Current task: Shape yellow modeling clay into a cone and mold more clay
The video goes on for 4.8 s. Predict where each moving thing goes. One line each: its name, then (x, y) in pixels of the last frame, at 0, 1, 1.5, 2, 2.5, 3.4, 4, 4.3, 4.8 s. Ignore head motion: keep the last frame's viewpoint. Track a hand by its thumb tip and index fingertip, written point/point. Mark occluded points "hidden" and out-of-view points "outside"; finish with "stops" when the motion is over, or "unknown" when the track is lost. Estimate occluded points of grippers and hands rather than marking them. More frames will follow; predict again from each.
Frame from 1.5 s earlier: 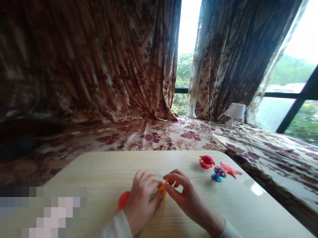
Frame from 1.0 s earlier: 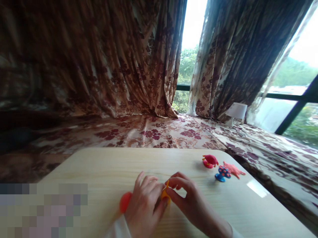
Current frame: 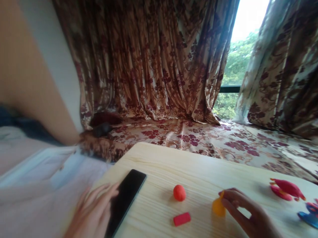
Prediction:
orange clay ball: (179, 193) (179, 190) (177, 184) (175, 180) stops
left hand: (109, 205)/(120, 185) (180, 194)/(182, 186) (197, 173)/(199, 168) (215, 206)/(217, 179) (217, 206)/(218, 182) (220, 208)/(218, 183) (219, 207)/(219, 183) (219, 208)/(219, 186) (217, 208)/(221, 205)
right hand: (222, 201)/(220, 201) (223, 198)/(222, 204) (223, 196)/(221, 203) (224, 199)/(222, 202) (224, 198)/(224, 204) (229, 194)/(228, 200) (233, 193)/(229, 197) (231, 206)/(224, 202) (235, 209)/(224, 209)

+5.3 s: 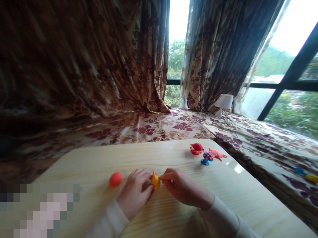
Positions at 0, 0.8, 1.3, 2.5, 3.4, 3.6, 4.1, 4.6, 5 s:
left hand: (152, 186)/(157, 181) (153, 184)/(155, 175) (154, 184)/(157, 175) (151, 184)/(155, 175) (149, 184)/(155, 178) (149, 184)/(155, 179) (151, 185)/(155, 179) (152, 185)/(154, 178) (118, 185)/(124, 182)
right hand: (167, 180)/(159, 187) (163, 182)/(160, 187) (164, 183)/(159, 188) (165, 183)/(158, 183) (158, 187)/(156, 184) (159, 186)/(155, 182) (155, 173)/(151, 175) (154, 170)/(152, 168) (169, 160)/(166, 154)

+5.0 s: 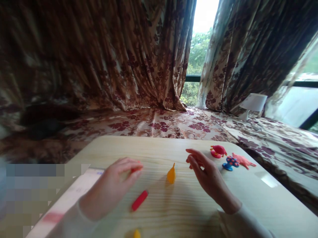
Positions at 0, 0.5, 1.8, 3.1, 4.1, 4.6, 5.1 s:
yellow clay cone: (171, 176) (171, 176) (171, 176) (169, 174) (169, 172) (168, 174) (167, 167)
red clay strip: (140, 200) (145, 192) (168, 183) (163, 180) (163, 180) (163, 180) (168, 175)
left hand: (141, 172)/(145, 170) (145, 194)/(148, 193) (165, 184)/(166, 187) (157, 173)/(165, 165) (163, 181)/(163, 155) stops
right hand: (189, 158)/(185, 151) (190, 159)/(186, 156) (179, 178)/(174, 170) (173, 181)/(169, 178) (171, 178)/(168, 176) (170, 179)/(169, 179) (179, 181)/(169, 171)

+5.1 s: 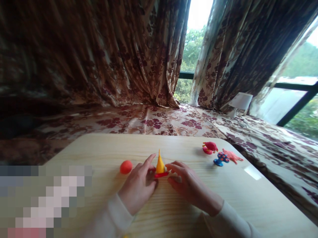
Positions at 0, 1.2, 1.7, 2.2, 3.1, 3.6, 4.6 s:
yellow clay cone: (160, 165) (164, 173) (166, 169) (168, 165) (168, 166) (166, 170) (170, 171)
red clay strip: (161, 175) (158, 177) (159, 175) (161, 174) (152, 175) (152, 175) hidden
left hand: (154, 179)/(155, 154) (156, 179)/(160, 158) (159, 180)/(160, 158) (162, 169)/(163, 168) (161, 173)/(164, 166) (165, 170)/(162, 174) (165, 177)/(169, 163)
right hand: (173, 179)/(163, 170) (167, 180)/(165, 175) (167, 177)/(164, 172) (167, 172)/(165, 163) (168, 169)/(164, 168) (169, 172)/(161, 176) (170, 164)/(166, 176)

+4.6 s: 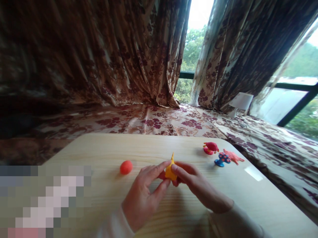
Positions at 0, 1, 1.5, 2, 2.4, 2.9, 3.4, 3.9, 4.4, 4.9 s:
yellow clay cone: (171, 172) (165, 172) (166, 175) (165, 171) (165, 170) (161, 166) (162, 168) (165, 173) stops
left hand: (166, 178)/(170, 164) (164, 177)/(167, 164) (166, 179)/(169, 167) (165, 176)/(166, 163) (166, 177)/(163, 164) (163, 166)/(159, 169) (161, 163)/(167, 165) (163, 168)/(170, 169) (162, 168)/(167, 167) (161, 168)/(166, 165)
right hand: (171, 165)/(166, 178) (169, 171)/(163, 169) (169, 171)/(166, 175) (172, 169)/(169, 170) (173, 167)/(171, 172) (169, 176)/(164, 172) (171, 174)/(167, 173) (172, 173)/(167, 175) (175, 169)/(170, 172) (174, 169)/(170, 173)

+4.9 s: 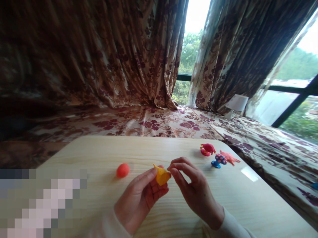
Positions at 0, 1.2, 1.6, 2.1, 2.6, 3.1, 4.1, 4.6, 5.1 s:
left hand: (158, 170)/(163, 167) (159, 171)/(164, 171) stops
right hand: (171, 171)/(167, 175) (166, 180)/(161, 175) (166, 177)/(162, 176) (166, 178)/(164, 175) (164, 180)/(159, 178) (165, 180)/(160, 177) (169, 174)/(168, 177) (166, 180)/(163, 179) (167, 178)/(162, 178)

